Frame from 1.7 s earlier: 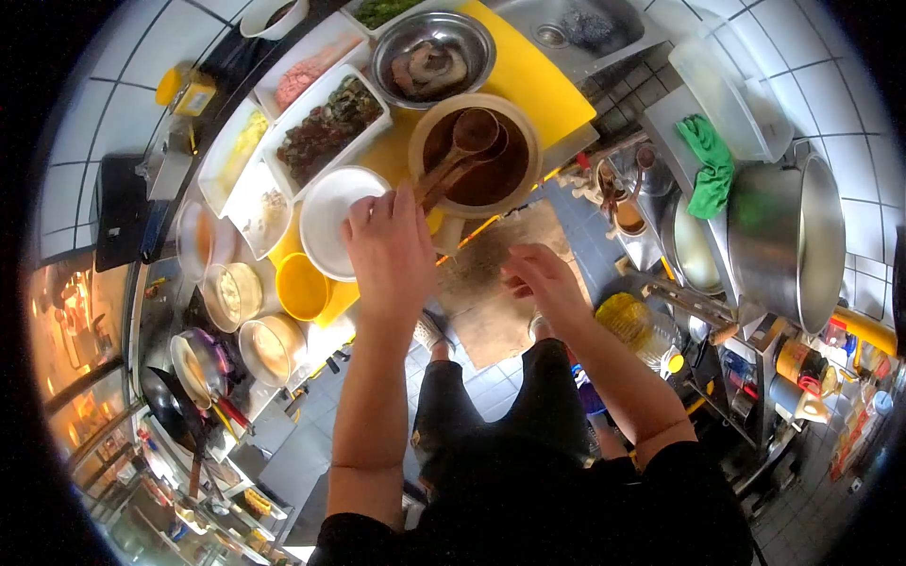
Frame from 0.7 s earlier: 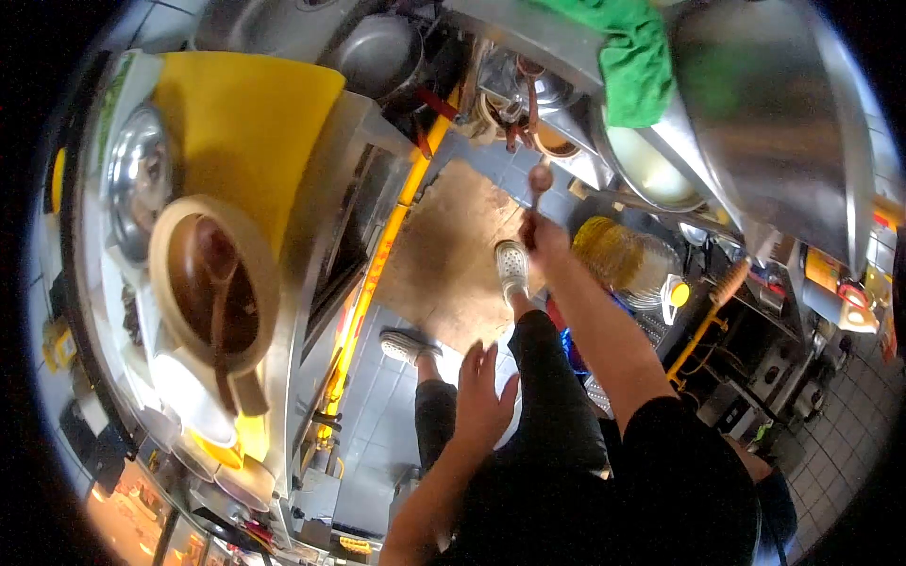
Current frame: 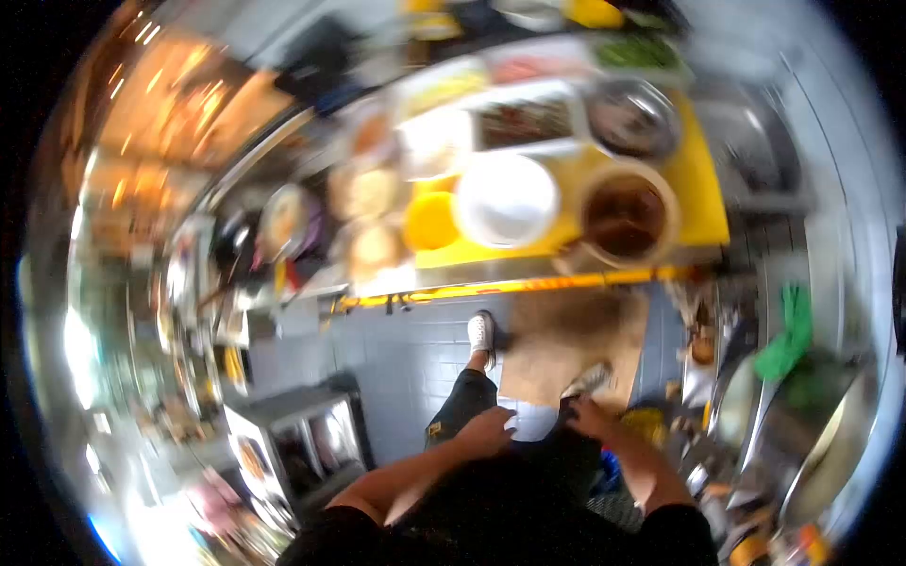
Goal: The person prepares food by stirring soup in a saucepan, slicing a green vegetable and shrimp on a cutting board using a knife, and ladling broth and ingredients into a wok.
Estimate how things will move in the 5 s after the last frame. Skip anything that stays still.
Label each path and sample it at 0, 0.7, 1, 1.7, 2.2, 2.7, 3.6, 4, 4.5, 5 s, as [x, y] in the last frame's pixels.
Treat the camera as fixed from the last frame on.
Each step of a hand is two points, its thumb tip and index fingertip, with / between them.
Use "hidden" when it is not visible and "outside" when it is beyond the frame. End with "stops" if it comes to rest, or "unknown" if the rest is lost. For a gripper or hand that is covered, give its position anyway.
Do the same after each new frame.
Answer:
large steel bowl of dark sauce: hidden hidden [282, 559] [282, 559] [282, 559] [282, 559] [282, 559] [284, 560] [250, 543] [250, 533]
left hand: [512, 429]/[512, 417] [360, 466]/[362, 465] [332, 464]/[336, 464] [261, 512]/[264, 514] [248, 509]/[249, 509] [244, 509]/[246, 508] [288, 553]/[292, 555] [298, 562]/[302, 564] [300, 560]/[301, 560] [305, 557]/[306, 556]
right hand: [566, 421]/[570, 401] [392, 397]/[409, 387] [320, 380]/[335, 375] [275, 394]/[281, 383] [277, 407]/[283, 398] [244, 384]/[248, 382] [247, 524]/[252, 525] [278, 551]/[280, 551] [241, 531]/[243, 530] [243, 520]/[244, 520]

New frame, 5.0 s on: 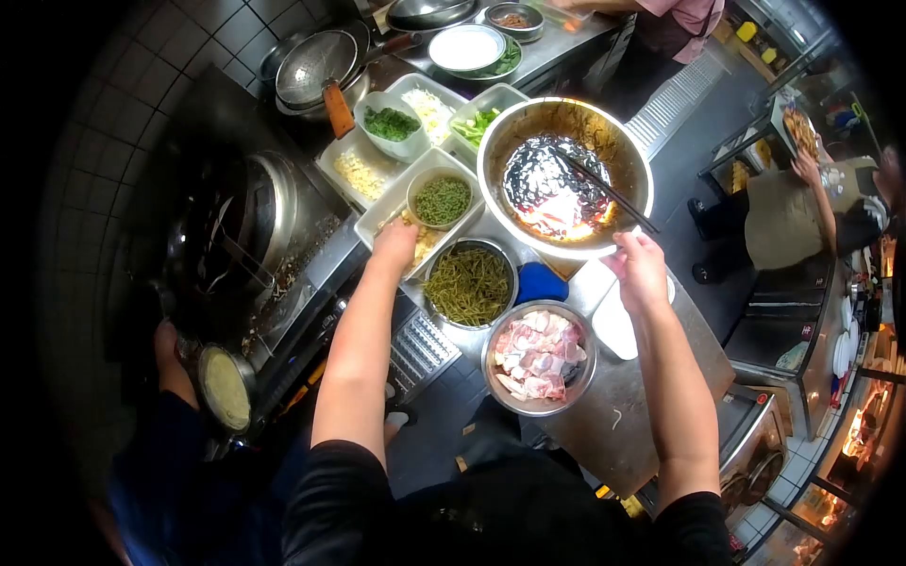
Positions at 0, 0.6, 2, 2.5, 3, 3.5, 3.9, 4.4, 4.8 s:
large steel bowl of dark sauce: [565, 177] [465, 173] hidden hidden hidden hidden hidden hidden hidden
handful of ginger slices: [406, 225] [377, 241] outside hidden hidden hidden hidden hidden hidden
left hand: [409, 239]/[412, 233] [373, 231]/[375, 228] outside outside outside outside outside outside outside
right hand: [619, 233]/[613, 235] [516, 214]/[508, 215] outside outside outside outside outside outside outside

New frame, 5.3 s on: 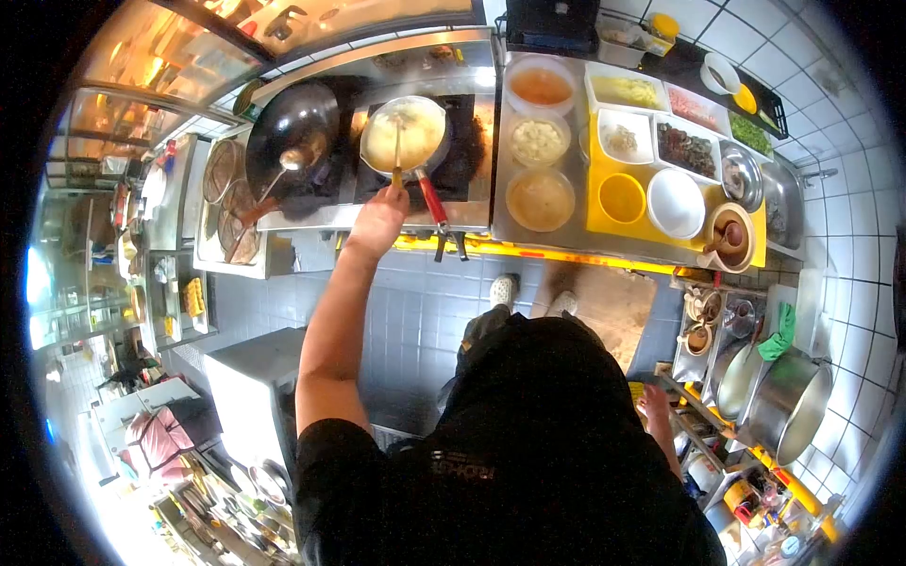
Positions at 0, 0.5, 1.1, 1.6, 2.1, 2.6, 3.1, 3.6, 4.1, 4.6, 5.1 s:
wooden spoon: [723, 239] [723, 239] [723, 239] [723, 239] [723, 239] [723, 239] [723, 239] [713, 246] [715, 242] [716, 181] [716, 181]
beige clay pot with handle: [731, 236] [731, 236] [731, 236] [731, 236] [731, 236] [731, 236] [731, 236] [731, 236] [731, 236] [731, 236] [735, 209]
yellow-handled ladle: [398, 158] [379, 164] [417, 177] stops
steel bowl of shrimp: [740, 175] [740, 175] [740, 175] [740, 175] [740, 175] [740, 175] [760, 188] [708, 154] [695, 147] stops
green vegetable piece: hidden hidden hidden hidden [769, 121] [769, 121] [769, 121] [769, 121] [769, 121] [762, 116] [811, 164]
left hand: [399, 210]/[402, 199] [351, 183]/[357, 176] [385, 224]/[379, 218] [420, 231]/[423, 232] [461, 274]/[463, 275] [608, 305]/[595, 300] [654, 264]/[648, 265] [712, 258]/[707, 255] [721, 243]/[717, 243] [714, 264]/[702, 258] [731, 227]/[728, 222]
right hand: [643, 386]/[641, 384] [629, 398]/[630, 391] [629, 405]/[634, 397] [651, 422]/[650, 423] [754, 291]/[749, 294] [762, 202]/[760, 202] [774, 209]/[773, 210] [735, 176]/[735, 178] [735, 159]/[737, 164] [766, 118]/[763, 107] [815, 167]/[817, 166]

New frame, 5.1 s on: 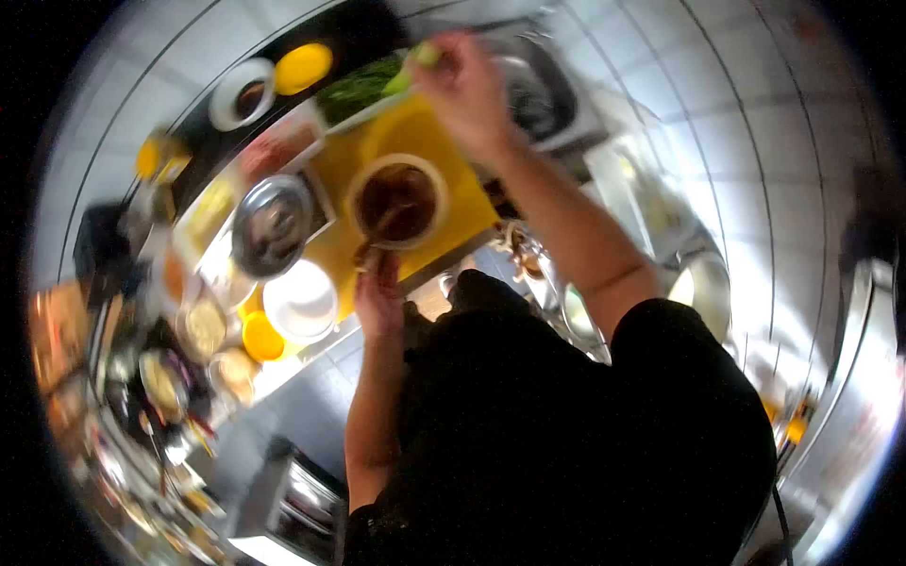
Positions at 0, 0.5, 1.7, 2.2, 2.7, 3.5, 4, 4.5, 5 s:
beige clay pot with handle: [396, 201] [369, 168] stops
green vegetable piece: [409, 71] [541, 361] [647, 383] [542, 313] [452, 209] [443, 199] [450, 200] stops
cleaver with wooden handle: hidden hidden [582, 387] [407, 256] [395, 230] [439, 226] [454, 221] [459, 224] [469, 223]
left hand: [373, 263]/[374, 252] [483, 298]/[485, 298] [540, 392]/[552, 378] [386, 311]/[380, 285] [385, 292]/[375, 276] [434, 302]/[434, 257] [445, 307]/[440, 254] [447, 301]/[449, 250] [469, 309]/[452, 252]
right hand: [409, 77]/[426, 59] [550, 364]/[550, 367] [660, 395]/[658, 387] [558, 326]/[561, 319] [469, 220]/[470, 203] [461, 222]/[456, 214] [468, 222]/[463, 216] [478, 227]/[474, 223] [486, 228]/[486, 226]

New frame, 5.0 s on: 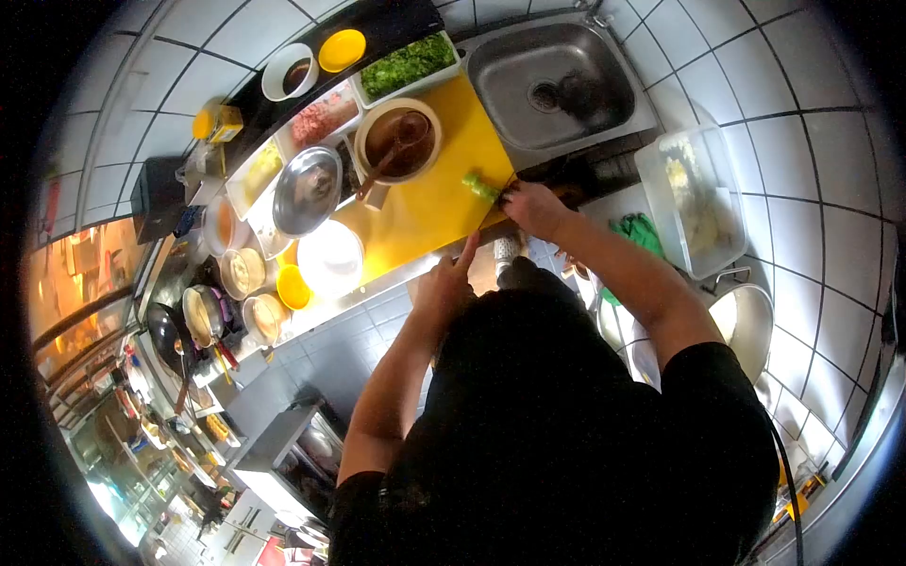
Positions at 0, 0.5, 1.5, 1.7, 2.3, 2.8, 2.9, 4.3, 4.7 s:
green vegetable piece: [481, 187] [485, 186] [486, 187] [490, 189] [349, 239] [168, 337] [178, 332] stops
cleaver with wooden handle: [493, 207] [496, 206] [458, 222] [463, 223] [285, 338] [152, 393] [147, 391] [614, 426] [623, 359]
left hand: [481, 292]/[471, 233] [467, 272]/[478, 226] [466, 276]/[441, 247] [470, 279]/[444, 249] [319, 379]/[290, 359] [173, 399]/[161, 399] [167, 398]/[155, 396] [533, 429]/[563, 422] [416, 378]/[418, 355]
right hand: [515, 215]/[517, 213] [518, 218]/[517, 215] [486, 212]/[463, 169] [480, 218]/[462, 173] [293, 319]/[256, 288] [140, 394]/[133, 390] [144, 402]/[141, 400] [593, 411]/[593, 405] [632, 362]/[634, 365]

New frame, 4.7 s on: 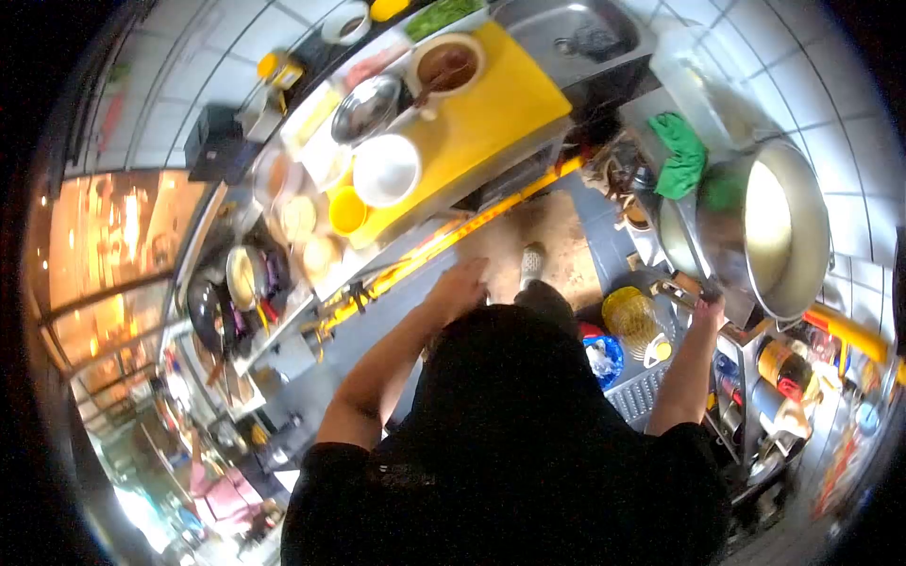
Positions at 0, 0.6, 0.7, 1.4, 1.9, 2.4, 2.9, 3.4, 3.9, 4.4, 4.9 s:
amber bowl of oil: hidden hidden hidden hidden hidden [472, 263] [383, 338] [390, 348] [389, 351] [292, 379] [206, 350]
black stove knob: hidden hidden hidden hidden hidden [277, 353] [278, 350] [275, 351] [272, 352] [242, 381] hidden
left hand: [483, 285]/[484, 259] [426, 367]/[422, 361] [433, 378]/[427, 374] [443, 387]/[442, 387] [444, 401]/[441, 396] [308, 371]/[315, 372] [279, 354]/[282, 349] [279, 352]/[275, 352] [278, 352]/[274, 353] [236, 409]/[220, 410] [235, 390]/[225, 381]
right hand: [703, 288]/[705, 295] [532, 192]/[528, 191] [510, 169]/[511, 169] [503, 153]/[510, 157] [528, 192]/[542, 191] [489, 270]/[495, 276] [392, 346]/[395, 352] [399, 353]/[402, 361] [399, 356]/[405, 361] [298, 379]/[304, 380] [208, 349]/[212, 352]

